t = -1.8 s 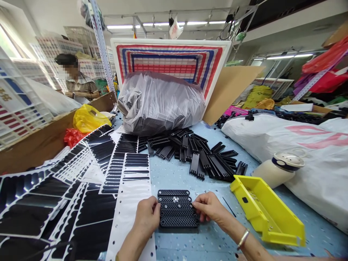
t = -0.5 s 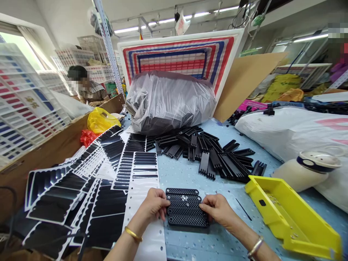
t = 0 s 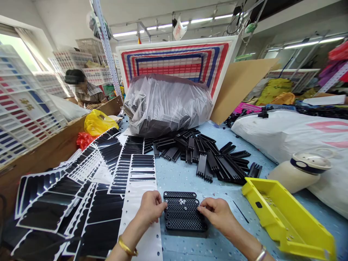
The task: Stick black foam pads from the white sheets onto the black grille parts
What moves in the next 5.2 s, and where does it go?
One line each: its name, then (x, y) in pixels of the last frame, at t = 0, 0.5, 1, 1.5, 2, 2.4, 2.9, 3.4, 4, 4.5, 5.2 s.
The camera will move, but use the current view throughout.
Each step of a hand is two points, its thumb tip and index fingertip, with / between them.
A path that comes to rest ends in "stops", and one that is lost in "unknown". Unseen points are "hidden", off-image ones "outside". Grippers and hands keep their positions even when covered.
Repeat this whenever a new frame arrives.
left hand: (167, 204)/(164, 207) (180, 203)/(179, 204) (169, 206)/(174, 212) (166, 214)/(170, 215) (166, 217)/(170, 216) (165, 217)/(169, 217) (166, 217)/(169, 219) (166, 217)/(169, 219) (168, 210)/(162, 216) (171, 210)/(164, 214) (172, 213)/(164, 214)
right hand: (196, 207)/(198, 214) (188, 206)/(187, 212) (202, 218)/(200, 222) (200, 214)/(203, 223) (198, 216)/(203, 218) (199, 215)/(203, 220) (199, 217)/(202, 217) (198, 210)/(205, 219) (199, 217)/(203, 218) stops

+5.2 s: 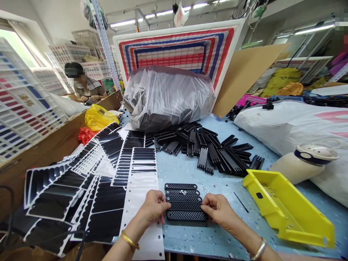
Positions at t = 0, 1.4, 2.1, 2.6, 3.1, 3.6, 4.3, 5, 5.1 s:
left hand: (173, 204)/(166, 205) (170, 208)/(173, 217) (169, 214)/(169, 218) (169, 213)/(169, 217) (170, 213)/(170, 218) (170, 213)/(169, 217) (172, 213)/(168, 214) (175, 211)/(166, 214) (176, 212)/(166, 214)
right hand: (200, 207)/(204, 210) (199, 207)/(196, 213) (201, 212)/(208, 222) (203, 215)/(207, 218) stops

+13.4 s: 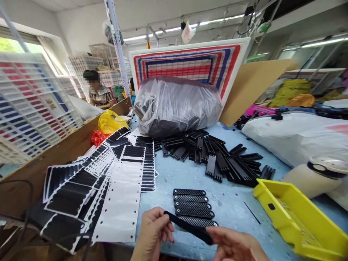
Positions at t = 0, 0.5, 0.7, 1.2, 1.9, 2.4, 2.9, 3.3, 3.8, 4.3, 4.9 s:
black grille part: (197, 223) (197, 223) (197, 223) (197, 223) (194, 231) stops
black foam pad strip: (189, 227) (206, 256) (202, 251) (215, 225) (196, 229) (193, 228) stops
left hand: (171, 212)/(167, 224) (189, 243)/(186, 254) (189, 243)/(187, 257) (172, 230)/(174, 224) (179, 234)/(183, 222) (179, 233)/(182, 224) (180, 232)/(181, 223) (180, 232)/(181, 224) (179, 232)/(181, 224) (178, 221)/(179, 224) (180, 217)/(179, 225)

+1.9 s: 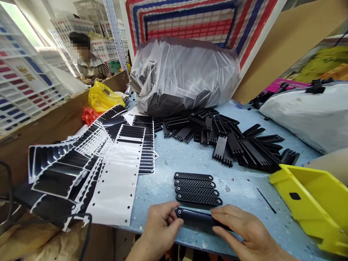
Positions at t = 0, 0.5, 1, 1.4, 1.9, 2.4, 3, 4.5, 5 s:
left hand: (180, 221)/(184, 207) (180, 219)/(183, 210) (181, 219)/(183, 209) (181, 219)/(183, 210) (180, 219)/(182, 210) (180, 208)/(181, 210) (182, 205)/(180, 211) (181, 207)/(179, 217) (182, 209)/(179, 217)
right hand: (218, 220)/(208, 219) (214, 219)/(203, 217) (213, 219)/(203, 219) (214, 219)/(204, 222) (213, 219)/(207, 229) (213, 220)/(209, 232) (213, 219)/(210, 233) (210, 221)/(202, 221) (208, 221)/(201, 215)

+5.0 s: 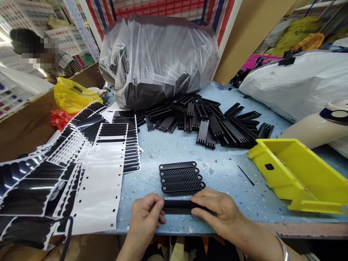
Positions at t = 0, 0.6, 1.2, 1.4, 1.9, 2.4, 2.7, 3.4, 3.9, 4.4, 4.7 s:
left hand: (167, 200)/(165, 208) (165, 199)/(166, 207) (166, 200)/(166, 208) (165, 199)/(165, 208) (166, 200)/(165, 207) (170, 212)/(166, 200) (176, 213)/(170, 200) (177, 209)/(172, 208) (179, 204)/(172, 207) (167, 194)/(169, 208) (172, 199)/(172, 204)
right hand: (193, 206)/(185, 202) (196, 207)/(186, 201) (195, 208)/(187, 201) (194, 209)/(187, 202) (200, 210)/(196, 197) (211, 210)/(206, 203) (198, 206)/(199, 199) (184, 196)/(194, 209) (195, 199)/(197, 206) (193, 196)/(203, 211) (193, 194)/(195, 203)

